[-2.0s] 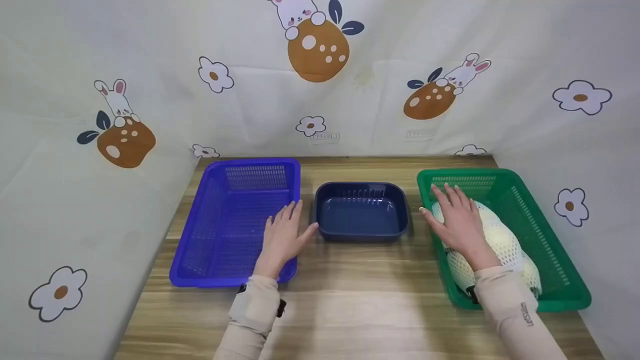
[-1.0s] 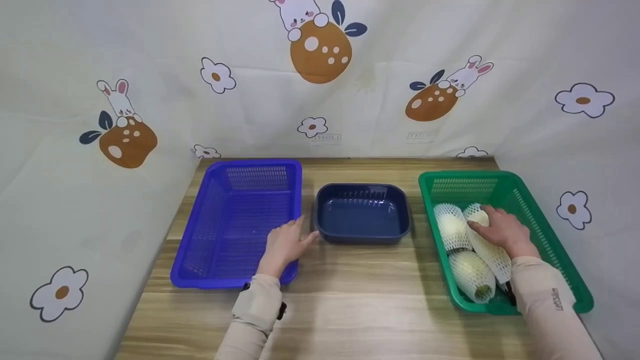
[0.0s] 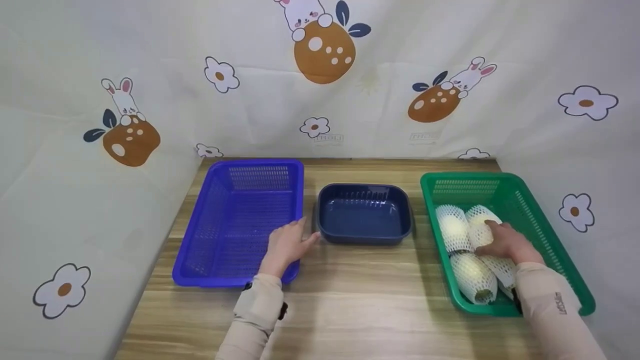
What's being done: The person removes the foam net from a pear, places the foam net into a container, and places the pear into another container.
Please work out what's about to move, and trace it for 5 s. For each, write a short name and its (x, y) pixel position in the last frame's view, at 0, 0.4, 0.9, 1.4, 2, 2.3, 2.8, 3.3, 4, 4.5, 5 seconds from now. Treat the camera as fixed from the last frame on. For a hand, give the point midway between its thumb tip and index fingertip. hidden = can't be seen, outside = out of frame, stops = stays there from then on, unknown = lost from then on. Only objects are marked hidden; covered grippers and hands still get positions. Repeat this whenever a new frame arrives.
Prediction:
yellow pear: (503, 259) (506, 257) (463, 212) (400, 232) (372, 269) (370, 273) (369, 272) (368, 272) (366, 266) stops
white foam net: (503, 264) (506, 262) (463, 212) (398, 232) (370, 269) (369, 273) (368, 272) (367, 272) (365, 266) stops
right hand: (476, 240) (480, 230) (447, 204) (386, 228) (358, 269) (357, 275) (357, 275) (356, 275) (357, 268) (362, 271) (362, 273)

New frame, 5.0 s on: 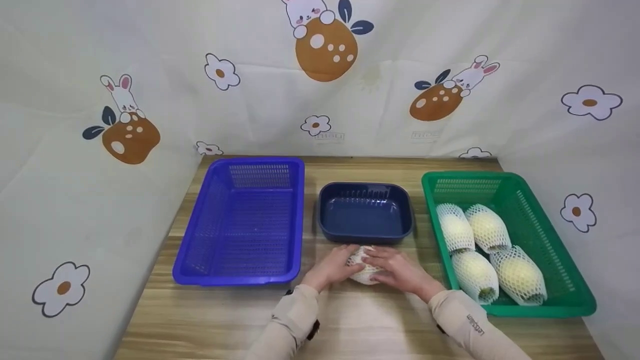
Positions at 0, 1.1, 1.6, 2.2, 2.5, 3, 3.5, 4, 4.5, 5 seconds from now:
yellow pear: (366, 265) (366, 267) (366, 267) (367, 267) (365, 268) (365, 270) (364, 268) (361, 270) (354, 266) (351, 260)
white foam net: (366, 265) (368, 268) (368, 268) (373, 269) (373, 270) (374, 272) (374, 271) (376, 273) (382, 267) (379, 260)
left hand: (359, 259) (356, 262) (352, 263) (359, 266) (360, 267) (361, 270) (361, 270) (360, 272) (352, 269) (348, 264)
right hand: (363, 272) (366, 272) (368, 272) (372, 270) (373, 270) (367, 272) (371, 268) (374, 268) (381, 263) (381, 258)

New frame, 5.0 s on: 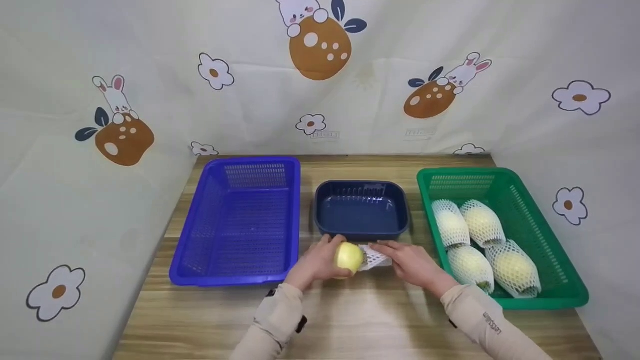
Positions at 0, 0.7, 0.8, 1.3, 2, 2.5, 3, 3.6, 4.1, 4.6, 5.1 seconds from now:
yellow pear: (348, 257) (320, 223) (313, 218) (286, 212) (269, 221) (271, 231) (274, 235) (274, 236) (275, 238) (248, 248) (216, 260)
white foam net: (376, 257) (375, 213) (375, 208) (377, 191) (376, 181) (376, 189) (373, 208) (376, 219) (378, 219) (384, 217) (384, 217)
left hand: (345, 261) (318, 226) (312, 222) (285, 214) (269, 220) (269, 230) (272, 233) (273, 233) (273, 237) (286, 209) (303, 209)
right hand: (378, 255) (384, 213) (385, 207) (385, 191) (380, 183) (377, 189) (376, 203) (368, 220) (370, 215) (384, 199) (419, 198)

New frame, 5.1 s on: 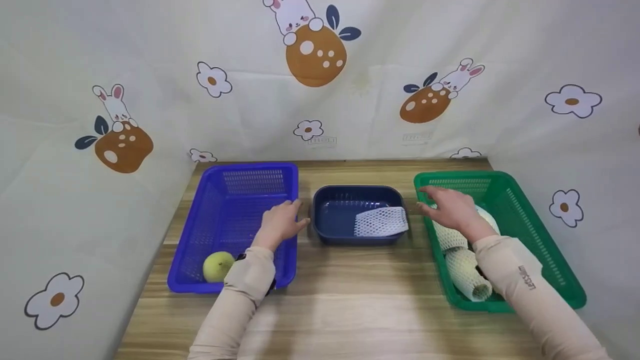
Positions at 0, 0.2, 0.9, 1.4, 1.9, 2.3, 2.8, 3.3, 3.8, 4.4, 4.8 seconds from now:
yellow pear: (467, 273) (467, 273) (467, 273) (470, 274) (469, 272) (469, 272) (472, 259) (440, 241) (379, 254) (363, 266) (363, 263)
white foam net: (468, 275) (468, 275) (468, 275) (471, 276) (469, 273) (469, 273) (472, 260) (439, 241) (377, 254) (361, 265) (360, 262)
left hand: (301, 214) (303, 218) (306, 227) stops
right hand: (415, 201) (431, 208) (444, 248) (451, 264) (453, 271) (453, 268) (460, 258) (429, 242) (373, 258) (356, 270) (356, 268)

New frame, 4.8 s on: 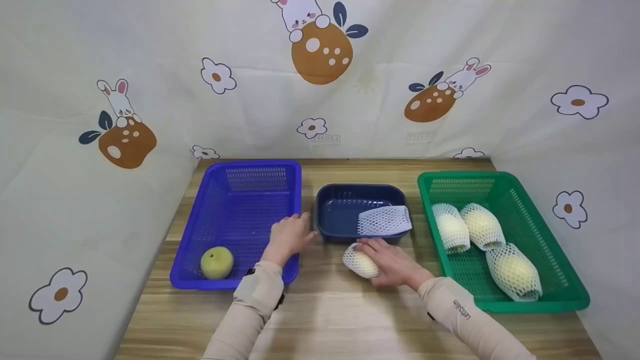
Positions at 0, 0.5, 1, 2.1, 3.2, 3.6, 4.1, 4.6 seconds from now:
left hand: (308, 227) (309, 228) (318, 228) (359, 260) (363, 263) (353, 257) (353, 263) (351, 265)

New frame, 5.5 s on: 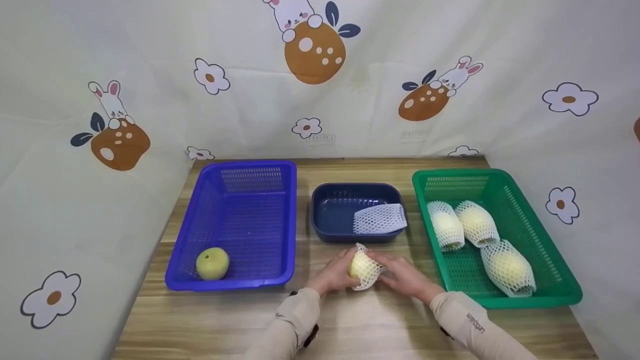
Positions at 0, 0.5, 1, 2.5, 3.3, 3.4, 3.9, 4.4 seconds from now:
yellow pear: (362, 268) (362, 268) (356, 267) (337, 253) (311, 238) (306, 233) (280, 214) (269, 213)
white foam net: (368, 268) (369, 269) (368, 269) (369, 250) (376, 224) (377, 218) (379, 195) (376, 183)
left hand: (356, 268) (357, 271) (353, 270) (334, 256) (309, 242) (305, 238) (278, 217) (266, 212)
right hand: (366, 268) (369, 266) (370, 267) (376, 246) (383, 220) (383, 216) (386, 193) (382, 180)

